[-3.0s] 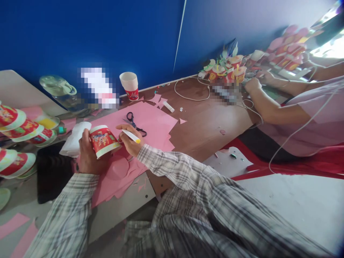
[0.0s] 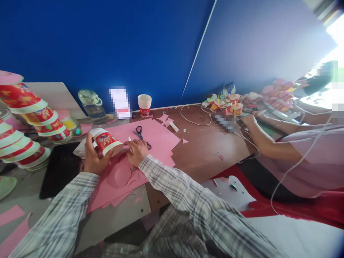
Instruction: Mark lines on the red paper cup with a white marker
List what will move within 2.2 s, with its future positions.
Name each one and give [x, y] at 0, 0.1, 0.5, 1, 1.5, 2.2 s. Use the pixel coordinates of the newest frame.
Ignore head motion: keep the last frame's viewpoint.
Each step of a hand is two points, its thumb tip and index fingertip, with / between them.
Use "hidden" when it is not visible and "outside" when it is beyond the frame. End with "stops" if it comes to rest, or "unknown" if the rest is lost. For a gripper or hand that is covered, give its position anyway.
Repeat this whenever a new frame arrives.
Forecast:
red patterned paper cup: hidden [106, 144] [122, 152] [80, 141] [110, 147] [113, 147]
white marker with yellow end: [127, 147] [128, 147] [131, 145] [134, 144] [132, 143] [131, 136]
right hand: [127, 152]/[123, 144] [127, 153]/[123, 144] [124, 158]/[123, 150] [130, 146]/[129, 133] [130, 146]/[130, 132] [132, 142]/[132, 135]

